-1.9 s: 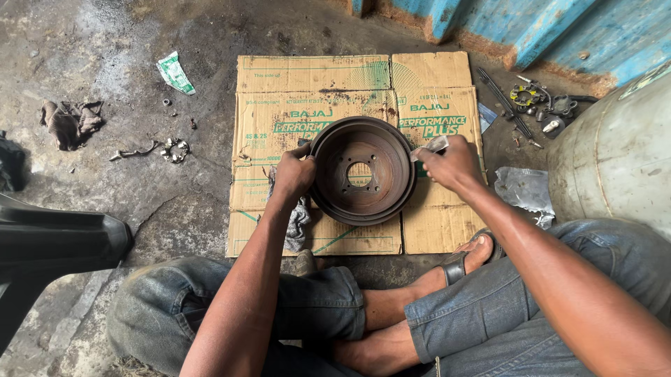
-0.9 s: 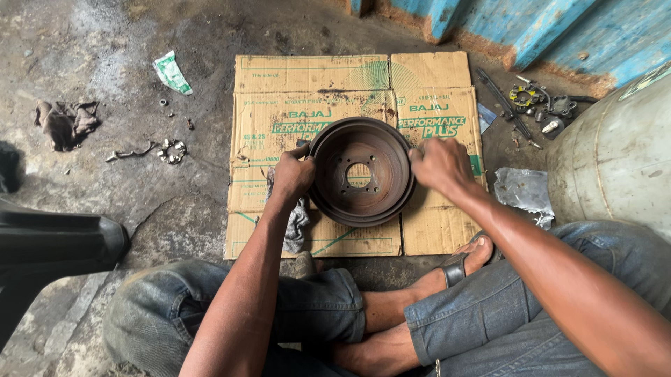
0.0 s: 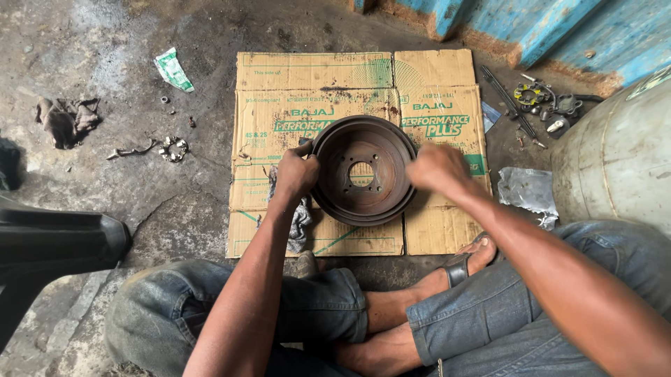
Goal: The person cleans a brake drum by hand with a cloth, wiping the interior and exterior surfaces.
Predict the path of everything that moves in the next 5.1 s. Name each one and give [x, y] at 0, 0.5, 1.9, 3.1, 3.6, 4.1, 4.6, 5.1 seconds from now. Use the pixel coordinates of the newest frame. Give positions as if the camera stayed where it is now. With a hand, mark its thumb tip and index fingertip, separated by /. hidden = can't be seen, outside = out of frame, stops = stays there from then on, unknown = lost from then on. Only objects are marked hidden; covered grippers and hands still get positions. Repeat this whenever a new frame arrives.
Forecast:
left hand: [312, 159]/[310, 144] [311, 157]/[309, 141] [400, 216]/[385, 211] [317, 154]/[300, 156] [322, 154]/[311, 157] stops
right hand: [422, 169]/[430, 174] [425, 160]/[429, 163] [421, 167]/[431, 167] [423, 176]/[425, 180] [416, 196]/[422, 208] [400, 208]/[405, 191] [364, 224]/[376, 225] [385, 217]/[389, 211]

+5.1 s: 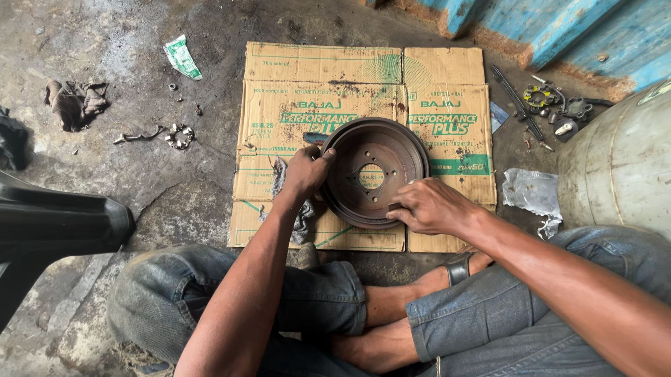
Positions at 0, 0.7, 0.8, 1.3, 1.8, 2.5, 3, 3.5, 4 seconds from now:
small pale folded sandpaper: hidden hidden [407, 187] [422, 159] [404, 189] [418, 165] [407, 181] [396, 191] [386, 196]
left hand: [332, 151]/[321, 152] [333, 151]/[317, 154] [336, 152]/[314, 161] [333, 194]/[325, 217] [313, 155]/[307, 174] [313, 156]/[307, 170] stops
right hand: [392, 214]/[396, 209] [383, 221]/[398, 219] [382, 218]/[397, 215] [415, 185]/[410, 190] [410, 208]/[398, 215] [411, 193]/[390, 195] [417, 176]/[405, 177] [378, 222]/[371, 214] [373, 222]/[358, 215]

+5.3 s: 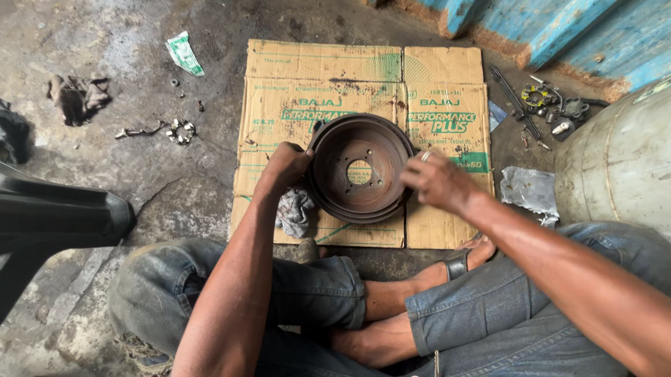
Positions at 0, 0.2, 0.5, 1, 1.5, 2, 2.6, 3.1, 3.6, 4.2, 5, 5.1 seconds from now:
rusty brake drum: [361, 169] [362, 169] [360, 169] [359, 168] [360, 167] [360, 169] [365, 172] [363, 169] [379, 174] [372, 174] stops
small pale folded sandpaper: [424, 157] [411, 175] [415, 168] [416, 166] [406, 138] [399, 131] hidden hidden hidden hidden [415, 143] hidden
left hand: [310, 152]/[303, 166] [312, 152]/[305, 165] [311, 151]/[305, 165] [311, 150]/[304, 164] [312, 150]/[310, 161] [311, 151]/[309, 160] [315, 153]/[312, 160] [309, 157]/[308, 164] [326, 146]/[317, 154] [325, 157]/[311, 163] stops
right hand: [418, 183]/[404, 181] [406, 189]/[388, 195] [405, 193]/[394, 191] [416, 192]/[395, 186] [419, 150]/[415, 139] [406, 134]/[402, 134] [402, 130]/[401, 135] [408, 134]/[403, 132] [429, 137]/[419, 136] [429, 155]/[426, 152] [431, 157]/[425, 152] [415, 140]/[413, 138]

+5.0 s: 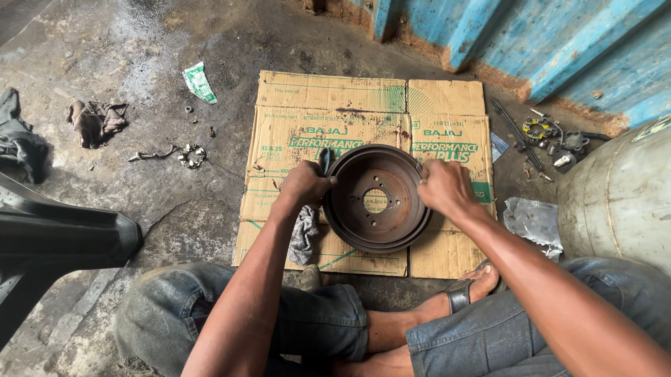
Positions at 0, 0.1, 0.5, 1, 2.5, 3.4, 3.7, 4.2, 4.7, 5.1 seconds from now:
small pale folded sandpaper: [421, 171] hidden hidden hidden hidden hidden [424, 202] hidden hidden hidden
left hand: [334, 181]/[322, 188] [334, 182]/[321, 183] [331, 181]/[316, 187] [329, 188]/[326, 198] [334, 217]/[327, 225] [332, 177]/[314, 188] [325, 178]/[321, 182] [326, 183]/[325, 185] [319, 231]/[322, 228] [339, 180]/[319, 190]
right hand: [437, 184]/[431, 179] [421, 168]/[419, 165] [426, 174]/[426, 173] [409, 154]/[395, 146] [419, 167]/[421, 165] [394, 155]/[390, 152] [427, 207]/[429, 211] [430, 207]/[437, 206] [403, 160]/[384, 152] [434, 202]/[435, 208]

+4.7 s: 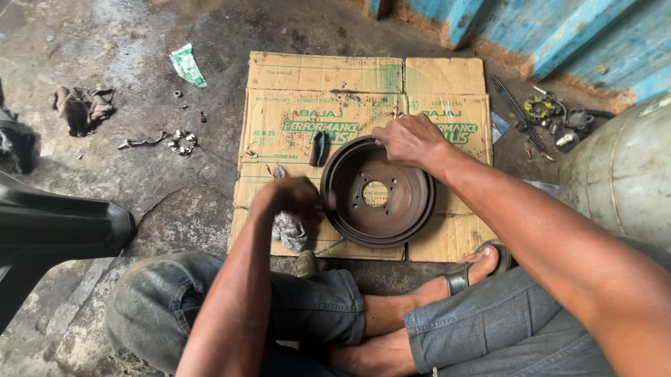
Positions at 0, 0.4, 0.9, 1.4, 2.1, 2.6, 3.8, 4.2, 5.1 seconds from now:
left hand: [319, 218]/[322, 214] [337, 165]/[318, 176] [325, 178]/[317, 190] [323, 177]/[321, 186] [319, 179]/[318, 188] [323, 178]/[319, 188] [335, 173]/[317, 185] stops
right hand: [402, 144]/[382, 136] [434, 185]/[435, 191] [420, 162]/[428, 170] [415, 156]/[423, 161] [426, 180]/[431, 186] [427, 182]/[429, 180] [421, 164]/[426, 166] [406, 148]/[407, 146] [428, 175]/[432, 185]

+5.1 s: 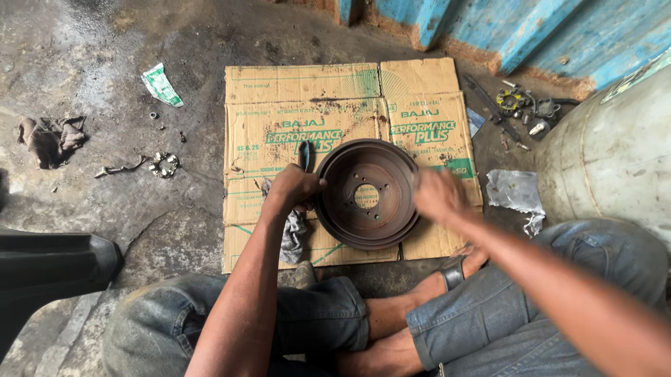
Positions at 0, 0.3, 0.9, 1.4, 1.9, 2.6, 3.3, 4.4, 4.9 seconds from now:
light grey stained rag: [291, 234] [291, 234] [291, 234] [291, 234] [291, 234] [291, 234] [291, 234] [301, 191] [385, 161]
left hand: [323, 182]/[310, 194] [323, 179]/[312, 191] [324, 180]/[312, 194] [328, 205]/[318, 216] [319, 182]/[313, 190] [318, 180]/[310, 191] [320, 181]/[313, 191] [289, 169]/[291, 163] [374, 161]/[375, 148]
right hand: [417, 176]/[422, 185] [420, 183]/[423, 189] [424, 186]/[426, 188] [358, 141]/[344, 137] [357, 143]/[338, 136] [407, 160]/[414, 166] [409, 161]/[409, 160] [416, 144]/[410, 147] [389, 164]/[381, 168]

